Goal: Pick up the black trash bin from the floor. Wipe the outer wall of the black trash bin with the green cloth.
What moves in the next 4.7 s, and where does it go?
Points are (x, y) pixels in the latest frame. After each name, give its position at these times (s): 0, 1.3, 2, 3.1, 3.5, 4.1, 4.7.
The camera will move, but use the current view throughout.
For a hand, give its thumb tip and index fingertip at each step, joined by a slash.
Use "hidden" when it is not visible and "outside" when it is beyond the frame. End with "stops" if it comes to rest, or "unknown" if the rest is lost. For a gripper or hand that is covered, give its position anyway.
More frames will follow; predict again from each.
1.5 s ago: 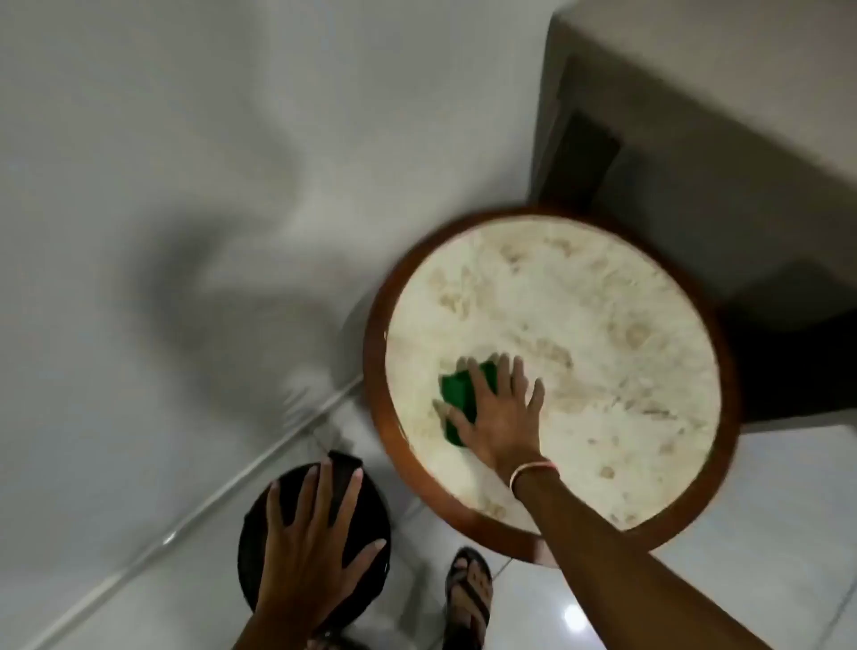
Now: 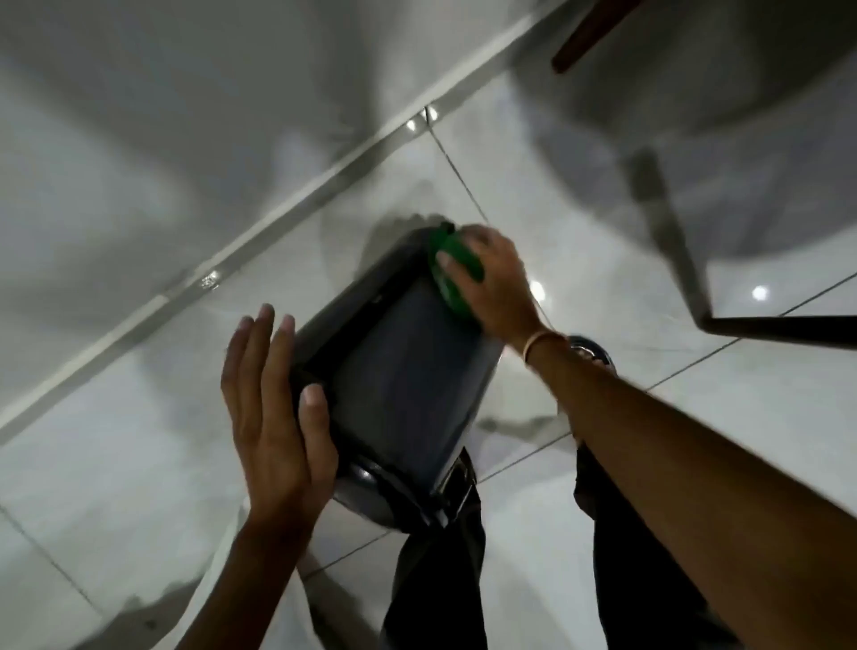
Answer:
green cloth: (457, 272) (414, 357) (411, 388) (489, 358) (443, 302) (510, 333) (544, 327)
black trash bin: (388, 379) (401, 351) (403, 360) hidden hidden (421, 344) (458, 361)
left hand: (303, 373)/(283, 320) (359, 335)/(311, 269) (316, 346)/(288, 285) unknown
right hand: (438, 253)/(449, 241) (407, 348)/(387, 332) (403, 387)/(380, 378) (510, 321)/(490, 328) (446, 302)/(456, 282) (496, 321)/(501, 294) (558, 300)/(538, 314)

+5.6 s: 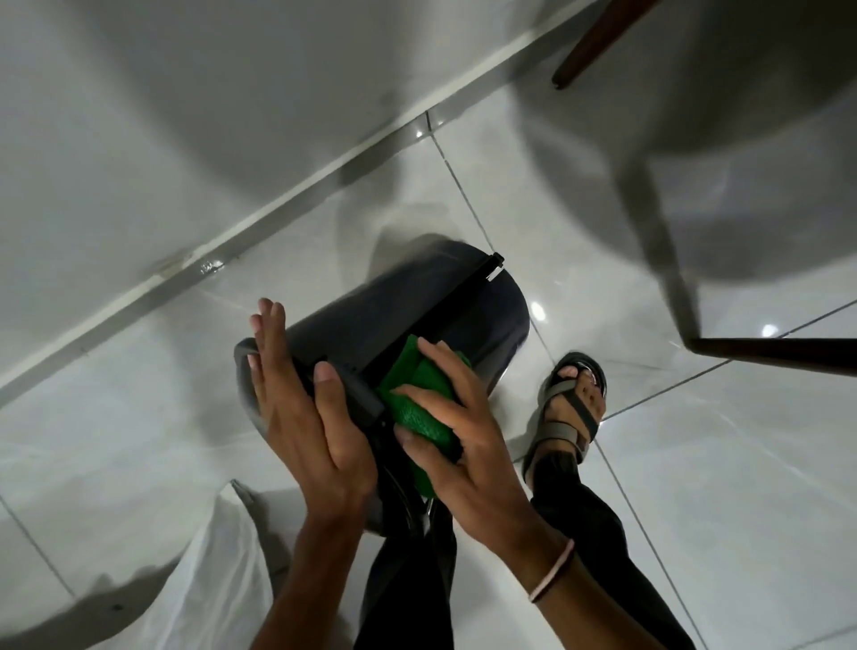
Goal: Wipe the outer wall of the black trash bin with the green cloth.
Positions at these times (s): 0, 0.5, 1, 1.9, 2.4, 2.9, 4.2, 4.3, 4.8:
green cloth: (423, 406) (456, 438) (489, 386) (442, 399) (489, 363) (503, 370) (567, 390) (554, 372) (586, 415)
black trash bin: (382, 373) (389, 381) (408, 422) (416, 440) (435, 447) (452, 457) (465, 457) (465, 456) (477, 428)
left hand: (315, 368)/(272, 312) (354, 385)/(319, 317) (363, 439)/(322, 379) (367, 415)/(365, 355) (435, 470)/(433, 402) (416, 474)/(414, 410) (479, 474)/(465, 477) (473, 463)/(453, 468) (505, 354)/(477, 391)
right hand: (397, 427)/(390, 388) (446, 448)/(436, 409) (480, 366)/(487, 341) (422, 371)/(425, 348) (470, 338)/(468, 346) (491, 352)/(495, 354) (562, 373)/(564, 362) (548, 356)/(551, 345) (602, 379)/(587, 364)

